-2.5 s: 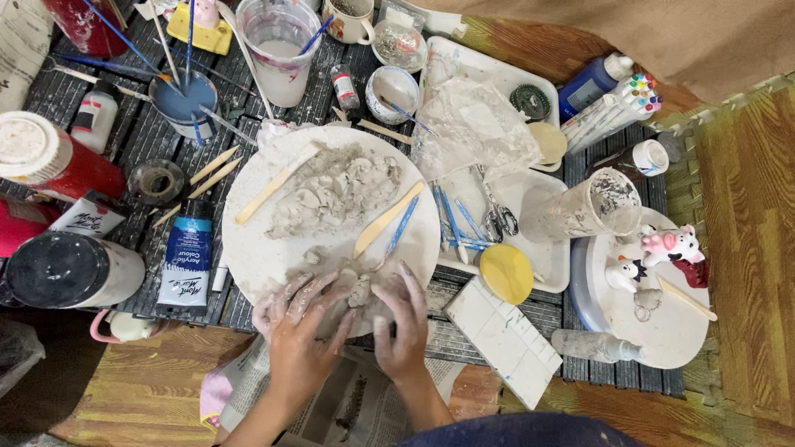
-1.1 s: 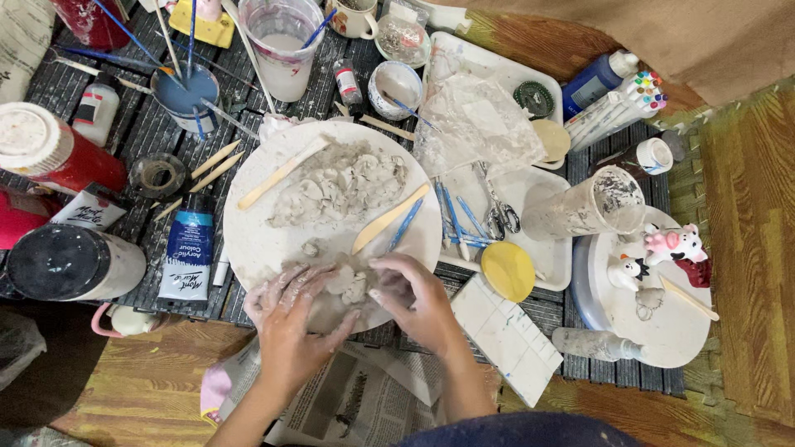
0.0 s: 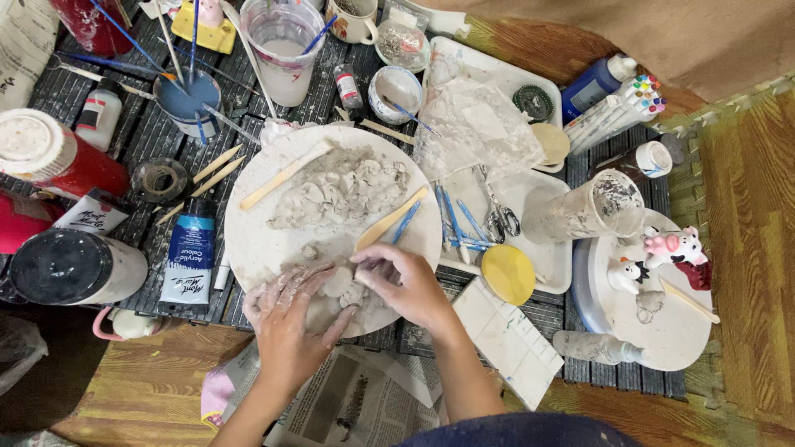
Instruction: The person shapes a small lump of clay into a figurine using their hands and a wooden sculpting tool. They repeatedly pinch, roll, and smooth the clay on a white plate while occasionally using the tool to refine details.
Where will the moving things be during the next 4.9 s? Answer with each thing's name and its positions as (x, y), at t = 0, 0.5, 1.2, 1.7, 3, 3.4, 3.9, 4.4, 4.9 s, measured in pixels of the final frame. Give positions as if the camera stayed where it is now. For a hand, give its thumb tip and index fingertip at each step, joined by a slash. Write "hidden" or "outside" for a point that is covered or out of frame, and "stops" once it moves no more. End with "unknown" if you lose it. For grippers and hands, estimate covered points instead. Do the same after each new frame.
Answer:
small grey clay figurine: (344, 284) (342, 284) (342, 285) (349, 289) (349, 285) (348, 276) (354, 277) (361, 279) (360, 280)
left hand: (352, 311)/(332, 271) (351, 311)/(329, 272) (349, 312)/(326, 273) (347, 315)/(330, 278) (340, 321)/(326, 280) (297, 303)/(283, 280) (295, 308)/(291, 290) (297, 289)/(285, 276) (332, 320)/(330, 295)
right hand: (359, 278)/(356, 259) (355, 286)/(352, 259) (373, 275)/(370, 261) (360, 308)/(371, 278) (363, 312)/(370, 296) (369, 302)/(373, 291) (307, 298)/(308, 286) (382, 288)/(384, 274) (390, 303)/(389, 289)

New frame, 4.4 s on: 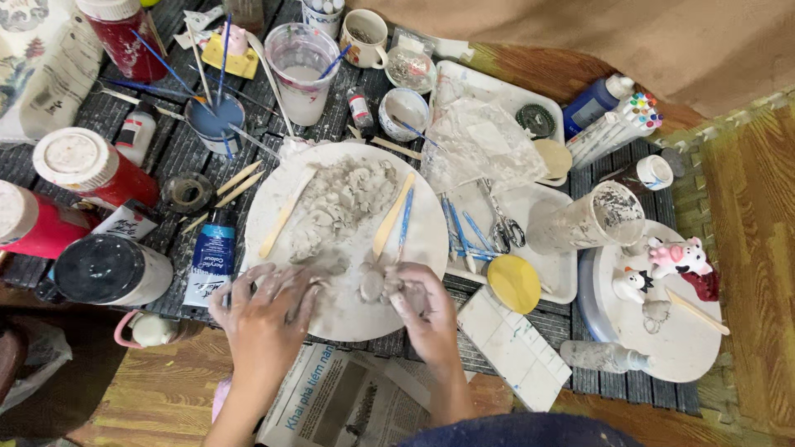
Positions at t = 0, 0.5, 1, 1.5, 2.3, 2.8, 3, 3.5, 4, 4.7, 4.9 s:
small grey clay figurine: (373, 284) (372, 286) (366, 286) (360, 287) stops
left hand: (313, 292)/(303, 281) (345, 324)/(344, 299) (356, 318)/(358, 285) (364, 316)/(349, 276) (358, 323)/(334, 264) stops
right hand: (392, 294)/(395, 280) (400, 309)/(399, 296) (392, 306)/(386, 295) (380, 305)/(382, 292) (402, 295)/(399, 283) (370, 302)/(374, 271) (372, 302)/(374, 271) (370, 302)/(370, 275) (375, 298)/(373, 273) (378, 292)/(378, 266) (387, 293)/(389, 272)

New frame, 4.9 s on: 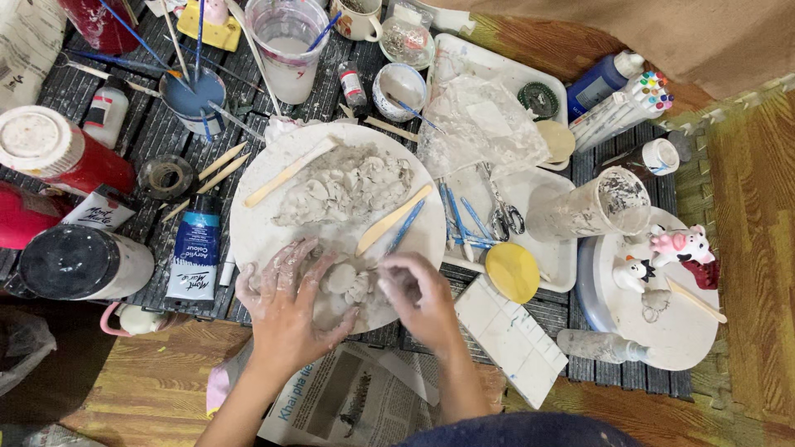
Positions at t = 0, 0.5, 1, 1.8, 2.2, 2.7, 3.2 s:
left hand: (353, 312)/(331, 255) (354, 314)/(333, 255) (353, 310)/(329, 254) (351, 312)/(325, 255) (349, 311)/(321, 269) (351, 317)/(318, 259) (342, 307)/(312, 262)
right hand: (381, 285)/(383, 263) (362, 296)/(365, 266) (385, 276)/(388, 264) (385, 287)/(382, 277) (373, 301)/(368, 290) (391, 286)/(396, 273) (391, 284)/(392, 273)

